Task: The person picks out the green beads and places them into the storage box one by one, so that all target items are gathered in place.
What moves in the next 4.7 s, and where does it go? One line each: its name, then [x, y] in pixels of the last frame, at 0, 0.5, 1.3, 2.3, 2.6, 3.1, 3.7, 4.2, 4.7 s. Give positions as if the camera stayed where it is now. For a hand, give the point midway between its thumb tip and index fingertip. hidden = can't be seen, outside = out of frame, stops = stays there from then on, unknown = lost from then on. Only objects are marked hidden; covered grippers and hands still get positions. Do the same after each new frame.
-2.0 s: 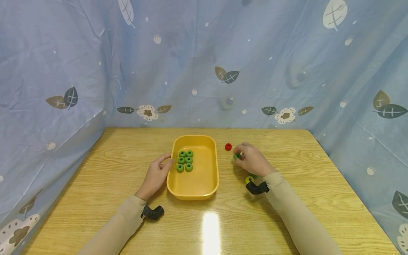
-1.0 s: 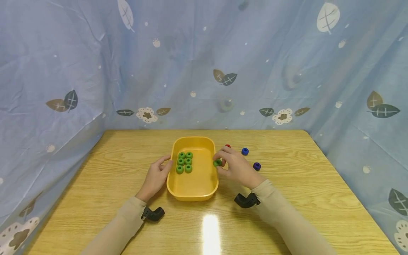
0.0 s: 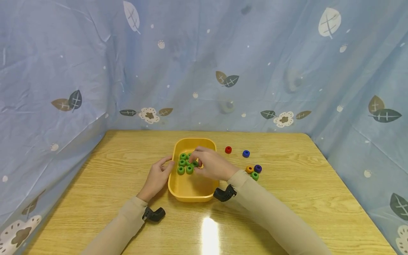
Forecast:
green bead: [194, 164] [186, 169] [180, 175] stops
right hand: [192, 167] [183, 173] [180, 177] [189, 165] [197, 164] [215, 164] [236, 167] [248, 171] [253, 176]

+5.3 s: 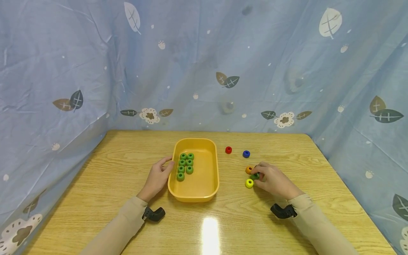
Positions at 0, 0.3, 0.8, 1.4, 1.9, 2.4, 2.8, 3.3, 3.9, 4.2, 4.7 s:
green bead: [256, 176] [258, 179] [259, 181] [259, 178] [253, 170] [240, 168] [227, 168] [208, 171] [198, 173] [194, 172] [189, 174]
right hand: [254, 180] [256, 182] [257, 184] [257, 181] [251, 172] [239, 171] [226, 171] [206, 174] [195, 178] [192, 177] [188, 178]

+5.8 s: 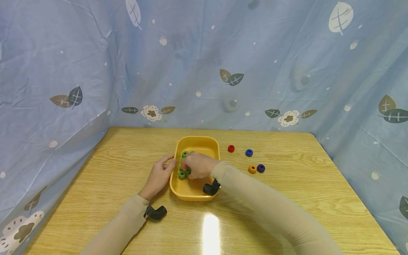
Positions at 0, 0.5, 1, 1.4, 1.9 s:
right hand: [189, 175] [190, 164] [203, 149] [217, 145] [239, 133]

